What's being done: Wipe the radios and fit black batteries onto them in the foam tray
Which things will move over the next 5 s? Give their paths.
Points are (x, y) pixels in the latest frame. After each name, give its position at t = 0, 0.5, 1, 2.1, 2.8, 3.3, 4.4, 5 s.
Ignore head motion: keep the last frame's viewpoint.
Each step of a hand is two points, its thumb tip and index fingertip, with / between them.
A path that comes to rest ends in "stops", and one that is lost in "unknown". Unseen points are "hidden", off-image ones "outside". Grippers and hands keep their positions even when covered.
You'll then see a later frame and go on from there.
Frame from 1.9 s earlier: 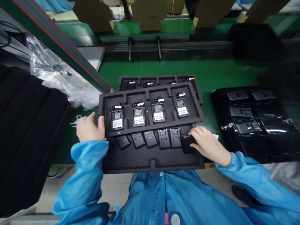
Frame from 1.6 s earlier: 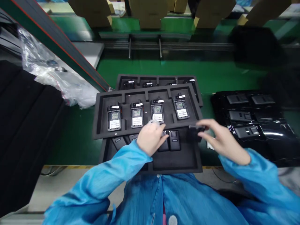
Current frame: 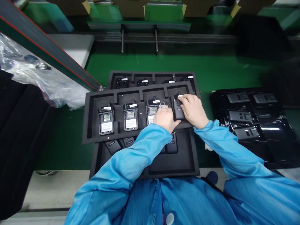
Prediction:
black radio battery: (172, 144) (172, 144) (171, 144) (152, 114) (152, 114) (151, 115) (137, 122) (137, 122)
black radio battery: (163, 150) (163, 150) (163, 150) (163, 150) (163, 150) (163, 150) (136, 136) (127, 121)
bunch of small white loops: (162, 105) (145, 102) (129, 116) (135, 112) (135, 113) (134, 113) (111, 122) (113, 122)
left hand: (179, 120)/(172, 113) (166, 116)/(160, 110) (149, 127)/(142, 122) (156, 126)/(146, 119) (156, 126)/(146, 117) (151, 124)/(145, 116) (134, 140)/(124, 127) (133, 137)/(124, 127)
right hand: (182, 106)/(178, 98) (183, 110)/(179, 99) (171, 153)/(170, 133) (153, 110)/(148, 102) (151, 112)/(151, 104) (150, 115)/(152, 107) (140, 135)/(141, 123) (128, 117)/(125, 111)

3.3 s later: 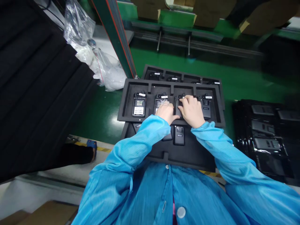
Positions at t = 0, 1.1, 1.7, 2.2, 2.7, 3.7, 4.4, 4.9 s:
black radio battery: (206, 109) (206, 109) (206, 109) (206, 109) (206, 109) (201, 108) (197, 107) (197, 107)
black radio battery: (179, 135) (176, 118) (159, 108) (158, 108) (159, 109) (164, 102) (164, 98) (164, 98)
black radio battery: (167, 136) (167, 136) (167, 136) (167, 136) (165, 133) (171, 133) (145, 104) (145, 105)
bunch of small white loops: (165, 103) (145, 106) (145, 107) (146, 106) (106, 106) (119, 95) (124, 107) (124, 107)
left hand: (178, 116)/(173, 108) (161, 126)/(153, 113) (160, 123)/(153, 113) (160, 123)/(153, 114) (132, 121)/(124, 109) (136, 117)/(129, 108) (140, 119)/(133, 114) (141, 119)/(134, 115)
right hand: (181, 107)/(182, 101) (178, 118)/(181, 108) (161, 105)/(159, 99) (160, 110)/(158, 100) (165, 140)/(161, 131) (167, 137)/(168, 126) (143, 103)/(142, 95) (141, 104)/(141, 97)

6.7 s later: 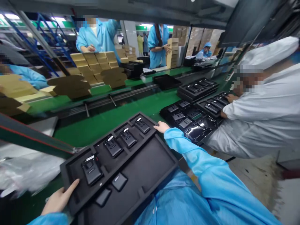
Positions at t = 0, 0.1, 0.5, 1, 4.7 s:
black foam tray with four radios: (112, 159) (111, 157) (111, 152) (138, 142) (181, 120)
black radio battery: (142, 126) (143, 126) (146, 122) (171, 112) (199, 110)
black radio battery: (128, 138) (128, 138) (132, 136) (154, 126) (189, 114)
black radio battery: (113, 148) (113, 146) (116, 145) (137, 135) (176, 117)
black radio battery: (92, 171) (91, 171) (92, 170) (115, 156) (159, 128)
right hand: (155, 126)/(158, 125) (155, 125)/(157, 124) (156, 119)/(157, 120) (185, 114)/(180, 112) (193, 134)/(192, 137)

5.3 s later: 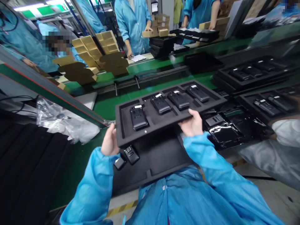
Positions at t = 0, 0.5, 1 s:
black foam tray with four radios: (166, 109) (150, 105) (145, 108)
black radio battery: (199, 94) (173, 92) (166, 99)
black radio battery: (179, 100) (160, 97) (152, 104)
black radio battery: (160, 104) (148, 101) (141, 106)
black radio battery: (139, 117) (133, 108) (126, 113)
left hand: (115, 124)/(128, 125) (124, 113)/(124, 115) (120, 118)/(119, 119)
right hand: (189, 110)/(186, 108) (165, 99)/(162, 101) (158, 104)/(156, 105)

